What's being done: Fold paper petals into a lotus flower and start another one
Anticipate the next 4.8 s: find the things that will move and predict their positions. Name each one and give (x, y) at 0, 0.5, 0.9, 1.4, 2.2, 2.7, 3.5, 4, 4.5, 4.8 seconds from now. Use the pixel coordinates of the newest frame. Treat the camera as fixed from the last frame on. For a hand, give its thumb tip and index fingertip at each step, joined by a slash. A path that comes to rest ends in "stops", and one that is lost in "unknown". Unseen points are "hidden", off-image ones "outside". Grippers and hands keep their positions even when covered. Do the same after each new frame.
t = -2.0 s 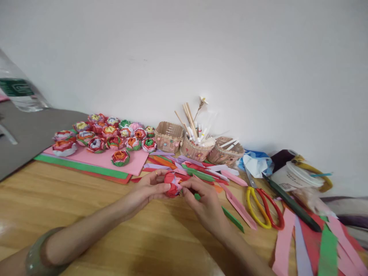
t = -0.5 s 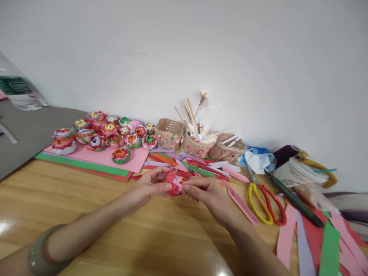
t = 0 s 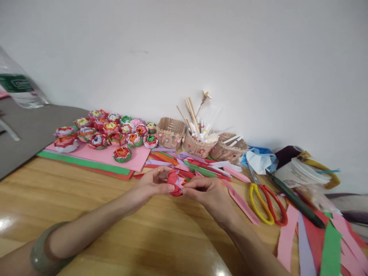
left hand: (176, 187)/(174, 173) (174, 185)/(174, 171) (175, 186)/(174, 172) (175, 186)/(174, 172) (176, 187)/(175, 169) (173, 188)/(177, 162) (176, 191)/(179, 168) (177, 191)/(182, 169) (173, 183)/(178, 169) (173, 181)/(177, 167)
right hand: (181, 189)/(179, 192) (183, 184)/(182, 196) (179, 185)/(179, 191) (180, 185)/(179, 192) (187, 181)/(181, 182) (184, 200)/(174, 190) (181, 184)/(180, 186) (184, 186)/(179, 188) stops

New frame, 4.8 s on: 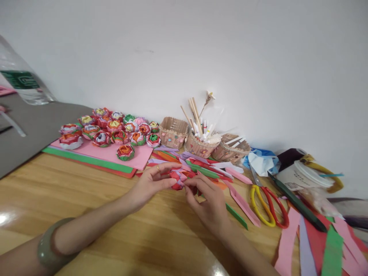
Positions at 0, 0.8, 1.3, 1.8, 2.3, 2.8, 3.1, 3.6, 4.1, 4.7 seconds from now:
left hand: (176, 181)/(180, 167) (176, 178)/(178, 166) (175, 178)/(179, 166) (176, 179)/(180, 166) (178, 184)/(182, 170) (178, 182)/(182, 169) (177, 183)/(181, 169) (178, 184)/(181, 170) (172, 173)/(174, 157) (177, 186)/(178, 163)
right hand: (188, 186)/(181, 186) (182, 185)/(178, 186) (180, 185)/(177, 187) (183, 184)/(178, 187) (182, 187)/(180, 192) (182, 185)/(180, 190) (180, 185)/(180, 190) (182, 184)/(181, 190) (188, 183)/(181, 179) (190, 178)/(183, 175)

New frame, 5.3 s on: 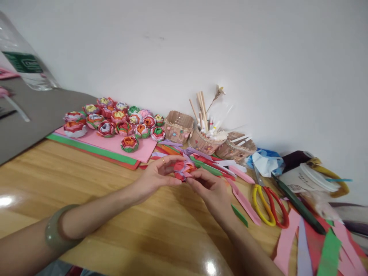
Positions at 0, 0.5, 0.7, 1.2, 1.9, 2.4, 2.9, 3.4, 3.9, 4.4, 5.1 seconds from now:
right hand: (187, 177)/(185, 179) (194, 178)/(189, 181) (195, 178)/(189, 179) (192, 175)/(187, 183) (192, 176)/(187, 182) (189, 178)/(187, 183) (190, 177)/(187, 181) (202, 169)/(196, 170) (203, 181)/(193, 174) (195, 180)/(189, 176) (202, 183)/(197, 180)

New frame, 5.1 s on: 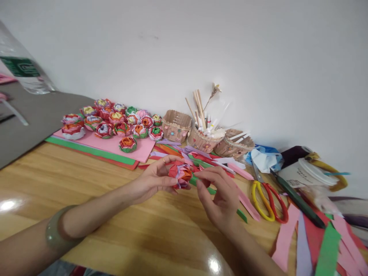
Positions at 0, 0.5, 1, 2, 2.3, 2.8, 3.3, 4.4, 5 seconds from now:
left hand: (177, 181)/(182, 161) (180, 183)/(184, 165) (182, 182)/(183, 164) (182, 182)/(188, 162) (183, 184)/(189, 162) (184, 188)/(190, 164) (183, 187)/(188, 165) (182, 187)/(187, 161) (182, 182)/(188, 164)
right hand: (199, 180)/(194, 178) (194, 177)/(193, 183) (190, 178)/(186, 181) (190, 179)/(190, 184) (191, 174)/(190, 180) (194, 175)/(190, 179) (195, 175)/(191, 178) (195, 176)/(188, 179) (192, 177)/(187, 183)

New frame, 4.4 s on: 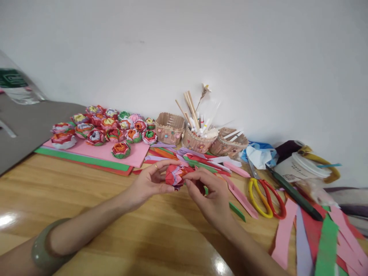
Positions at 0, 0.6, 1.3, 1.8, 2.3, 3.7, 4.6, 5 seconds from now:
left hand: (176, 190)/(180, 163) (176, 185)/(181, 166) (175, 179)/(181, 163) (177, 182)/(183, 165) (178, 181)/(185, 165) (177, 182)/(183, 165) (175, 178)/(181, 164) (174, 175)/(176, 165)
right hand: (188, 178)/(181, 181) (186, 179)/(181, 185) (184, 175)/(178, 181) (183, 181)/(179, 188) (182, 179)/(181, 184) (180, 180)/(180, 184) (180, 180)/(176, 185) (184, 178)/(179, 181)

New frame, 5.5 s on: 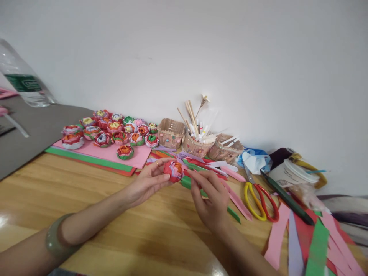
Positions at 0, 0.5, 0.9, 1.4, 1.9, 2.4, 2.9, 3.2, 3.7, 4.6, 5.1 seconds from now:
left hand: (170, 175)/(172, 160) (175, 184)/(178, 161) (174, 179)/(177, 160) (175, 183)/(178, 161) (176, 184)/(179, 165) stops
right hand: (193, 182)/(182, 171) (184, 179)/(181, 181) (185, 178)/(183, 183) (182, 181)/(178, 182) (184, 184)/(181, 188) (184, 182)/(181, 185) (184, 181)/(179, 185) (184, 183)/(179, 186) (184, 180)/(179, 184) (186, 181)/(179, 182) (182, 180)/(179, 186)

